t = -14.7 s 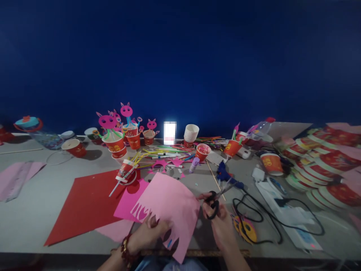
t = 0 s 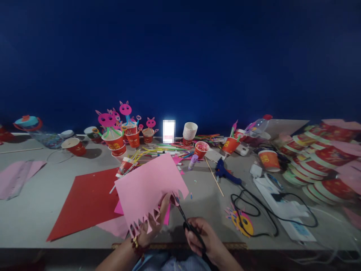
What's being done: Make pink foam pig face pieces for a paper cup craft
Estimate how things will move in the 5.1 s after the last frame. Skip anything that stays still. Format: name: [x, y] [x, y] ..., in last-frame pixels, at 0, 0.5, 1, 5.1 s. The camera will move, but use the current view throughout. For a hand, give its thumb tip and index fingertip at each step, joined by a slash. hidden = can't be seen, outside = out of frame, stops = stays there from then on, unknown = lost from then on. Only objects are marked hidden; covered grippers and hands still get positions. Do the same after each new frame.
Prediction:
light pink foam sheet: [151, 191] [149, 191] [149, 192] [166, 203]
black-handled scissors: [188, 224] [187, 224] [187, 225] [210, 206]
left hand: [159, 205]/[162, 192] [159, 204]/[165, 193] [159, 203]/[165, 193] [166, 207]/[161, 203]
right hand: [188, 232]/[191, 236] [187, 232]/[191, 235] [188, 234]/[190, 238] [217, 215]/[218, 213]

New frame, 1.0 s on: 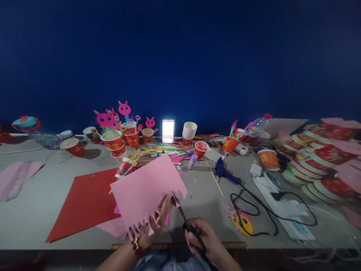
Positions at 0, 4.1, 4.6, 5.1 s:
light pink foam sheet: [148, 192] [166, 203] [163, 203] [163, 203]
black-handled scissors: [187, 225] [210, 206] [210, 193] [206, 192]
left hand: [159, 204]/[165, 193] [166, 208]/[160, 204] [173, 211]/[175, 216] [170, 220]/[182, 230]
right hand: [188, 234]/[190, 238] [217, 215]/[218, 213] [215, 193]/[219, 200] [211, 191]/[213, 194]

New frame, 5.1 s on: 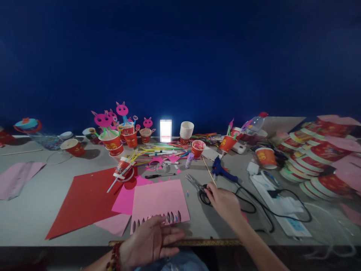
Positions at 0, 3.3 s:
left hand: [165, 217]/[177, 226] [186, 220]/[181, 209]

